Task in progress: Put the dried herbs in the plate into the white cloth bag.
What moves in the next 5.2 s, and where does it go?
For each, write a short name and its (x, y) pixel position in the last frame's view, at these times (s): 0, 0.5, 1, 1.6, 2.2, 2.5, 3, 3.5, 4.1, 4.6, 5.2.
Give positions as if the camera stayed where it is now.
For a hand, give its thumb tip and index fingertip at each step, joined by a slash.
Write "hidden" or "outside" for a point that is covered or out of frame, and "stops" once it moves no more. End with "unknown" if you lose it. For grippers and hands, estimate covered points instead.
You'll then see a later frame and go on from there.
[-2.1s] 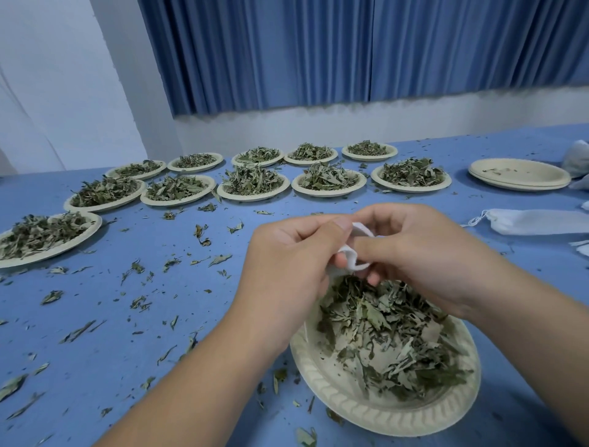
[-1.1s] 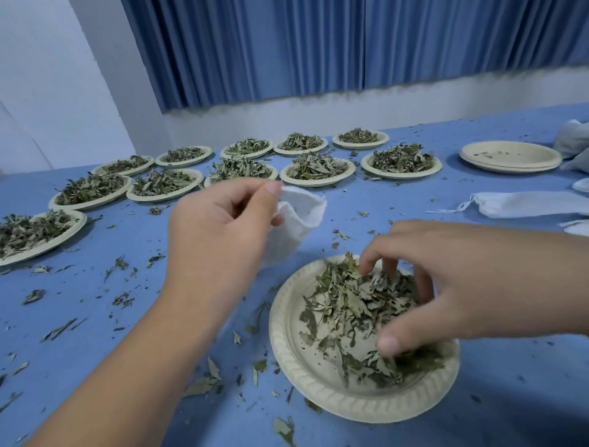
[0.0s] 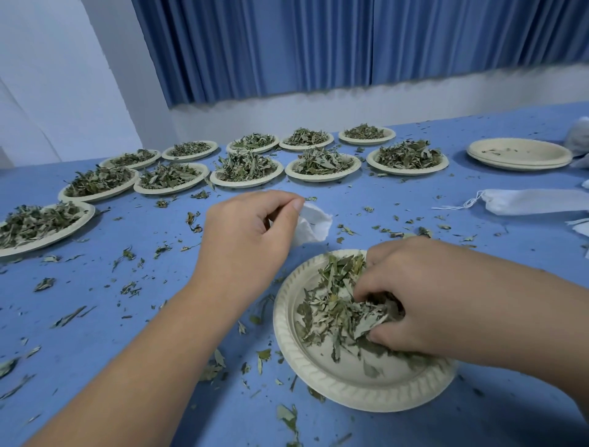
white cloth drawstring bag: (311, 226) (309, 224) (312, 227) (319, 252) (322, 236) (330, 245) (328, 239) (333, 236) (347, 252) (321, 227) (324, 229)
handful of dried herbs: (379, 316) (387, 296) (385, 258) (372, 254) (360, 259) (362, 263) (363, 260) (364, 264) (372, 275) (350, 236) (355, 233)
left hand: (294, 199)/(304, 200) (291, 197)/(303, 197) (297, 198)/(310, 201) (319, 216)/(332, 226) (328, 209)/(340, 212) (335, 215)/(351, 218) (330, 214)/(345, 217) (333, 213)/(354, 216) (354, 225)/(371, 230) (322, 203)/(340, 206) (324, 203)/(338, 209)
right hand: (353, 332)/(337, 299) (364, 307)/(350, 295) (389, 252)/(366, 236) (357, 243)/(349, 230) (342, 234)/(333, 230) (339, 239)/(332, 240) (336, 230)/(337, 229) (331, 236)/(350, 225) (341, 245)/(344, 235) (342, 189)/(326, 201) (334, 228)/(341, 222)

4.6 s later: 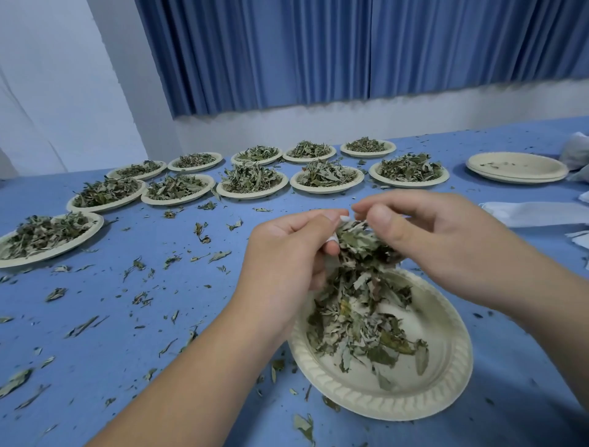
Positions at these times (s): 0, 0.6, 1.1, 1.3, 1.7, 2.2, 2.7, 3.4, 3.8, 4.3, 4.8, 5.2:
white cloth drawstring bag: (333, 240) (336, 241) (344, 244) (343, 245) (340, 243) (342, 242) (343, 240) (342, 240) (337, 241) (336, 239) (343, 243) (344, 237)
handful of dried herbs: (364, 249) (366, 246) (372, 247) (373, 242) (369, 248) (371, 251) (373, 254) (367, 257) (359, 261) (357, 261) (364, 266) (372, 267)
left hand: (334, 216)/(351, 219) (335, 216)/(349, 222) (349, 223)/(358, 232) (347, 225)/(357, 232) (343, 220)/(361, 225) (346, 222)/(361, 222) (345, 222)/(359, 219) (345, 221)/(361, 221) (336, 220)/(353, 219) (336, 218)/(353, 218) (345, 222)/(364, 224) (350, 216)/(375, 215)
right hand: (359, 205)/(341, 215) (347, 240)/(354, 235) (355, 247)/(353, 241) (350, 247)/(352, 204) (358, 235)/(352, 227) (351, 250)/(347, 247) (347, 237)/(348, 234) (349, 246)/(368, 222) (349, 250)/(347, 225) (358, 251)/(350, 227) (356, 256)/(361, 234) (351, 248)/(333, 214)

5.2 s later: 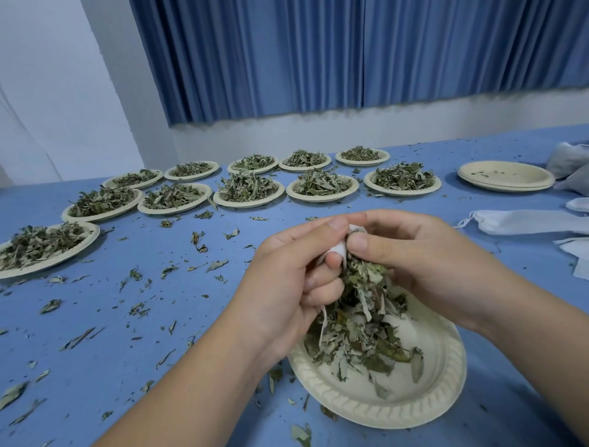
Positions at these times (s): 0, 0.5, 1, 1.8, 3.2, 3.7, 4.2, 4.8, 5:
white cloth drawstring bag: (340, 248) (362, 278) (340, 260) (330, 248) (338, 254) (339, 257) (343, 255) (365, 281) (362, 275)
handful of dried herbs: (367, 277) (380, 295) (365, 277) (359, 246) (356, 254) (352, 257) (367, 260) (381, 284) (379, 282)
left hand: (345, 227)/(369, 226) (375, 243)/(392, 247) (339, 233)/(358, 230) (324, 226)/(339, 224) (338, 230)/(353, 231) (339, 231)/(355, 230) (350, 225)/(370, 219) (376, 248)/(399, 245) (367, 240)/(390, 239)
right hand: (346, 259)/(328, 225) (352, 259)/(347, 261) (353, 240)/(348, 243) (344, 256)/(336, 229) (345, 250)/(347, 234) (343, 259)/(346, 234) (350, 258)/(328, 229) (349, 262)/(350, 258) (352, 254)/(345, 249)

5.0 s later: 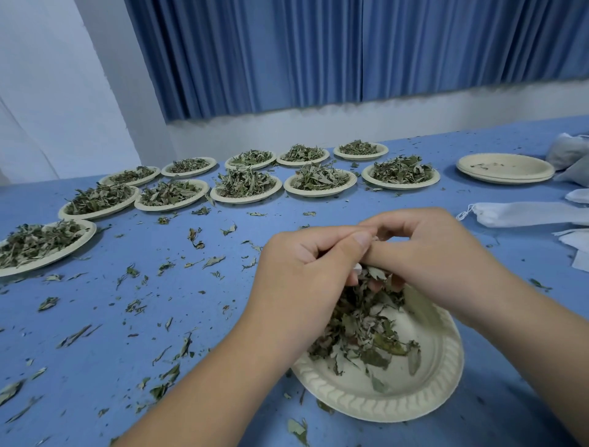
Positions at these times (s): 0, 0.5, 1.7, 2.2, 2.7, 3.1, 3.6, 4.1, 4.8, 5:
white cloth drawstring bag: (357, 269) (325, 249) (324, 246) (325, 245) (332, 247) (341, 256) (342, 252) (358, 260) (350, 250) (357, 249)
handful of dried herbs: (375, 276) (340, 234) (338, 231) (337, 228) (341, 234) (348, 235) (350, 234) (367, 271) (354, 236) (349, 236)
left hand: (362, 233)/(385, 232) (318, 212)/(335, 211) (313, 212)/(333, 209) (313, 212)/(331, 208) (325, 223)/(344, 219) (331, 228)/(352, 225) (339, 218)/(360, 211) (357, 228)/(380, 229) (337, 216)/(357, 211) (348, 223)/(369, 220)
right hand: (347, 248)/(340, 242) (332, 263)/(335, 203) (319, 299)/(335, 193) (337, 247)/(337, 226) (346, 239)/(335, 233) (339, 250)/(352, 237) (346, 243)/(323, 230) (344, 245)/(341, 248) (350, 241)/(338, 225) (343, 252)/(344, 236)

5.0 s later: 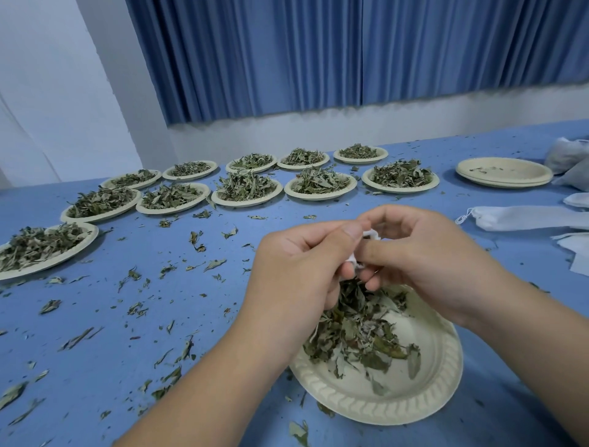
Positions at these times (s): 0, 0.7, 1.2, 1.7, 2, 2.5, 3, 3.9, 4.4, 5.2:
white cloth drawstring bag: (357, 253) (316, 248) (323, 255) (337, 251) (340, 249) (337, 245) (343, 238) (301, 236) (304, 243) (313, 259)
handful of dried herbs: (349, 240) (334, 240) (325, 240) (333, 247) (339, 251) (334, 252) (319, 246) (297, 236) (299, 243) (306, 257)
handful of dried herbs: (355, 323) (355, 323) (355, 323) (355, 323) (355, 323) (355, 323) (355, 323) (339, 332) stops
left hand: (348, 227)/(369, 225) (308, 211)/(328, 215) (312, 211)/(331, 212) (334, 223)/(349, 218) (316, 246)/(341, 223) (310, 233)/(344, 229) (332, 238)/(364, 232) (274, 223)/(293, 220) (282, 225)/(291, 212) (296, 239)/(296, 233)
right hand: (344, 256)/(345, 239) (311, 241)/(311, 228) (341, 244)/(322, 238) (333, 222)/(299, 225) (350, 245)/(317, 236) (319, 230)/(310, 232) (333, 247)/(321, 245) (323, 382)/(299, 308) (329, 374)/(299, 292) (320, 346)/(341, 329)

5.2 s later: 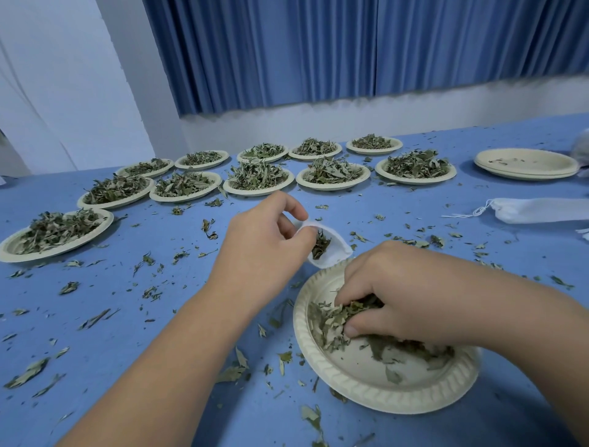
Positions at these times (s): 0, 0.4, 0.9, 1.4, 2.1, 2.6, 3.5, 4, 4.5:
white cloth drawstring bag: (327, 246) (325, 240) (335, 243) (349, 229) (353, 225) (351, 223) (333, 221) (345, 252) (314, 234)
handful of dried herbs: (350, 318) (366, 277) (366, 249) (367, 246) (361, 271) (362, 265) (344, 246) (337, 232) (330, 218)
left hand: (310, 226)/(310, 220) (305, 218)/(315, 228) (329, 222)/(337, 231) (351, 226)/(362, 244) (351, 223)/(362, 241) (346, 220)/(362, 236) (332, 215)/(347, 228) (346, 214)/(367, 225) (307, 195)/(323, 206)
right hand: (333, 333)/(354, 317) (344, 285)/(350, 288) (348, 247)/(386, 264) (346, 233)/(349, 251) (349, 243)/(349, 256) (346, 231)/(338, 240) (336, 245)/(328, 234) (346, 237)/(356, 227) (332, 255)/(337, 185)

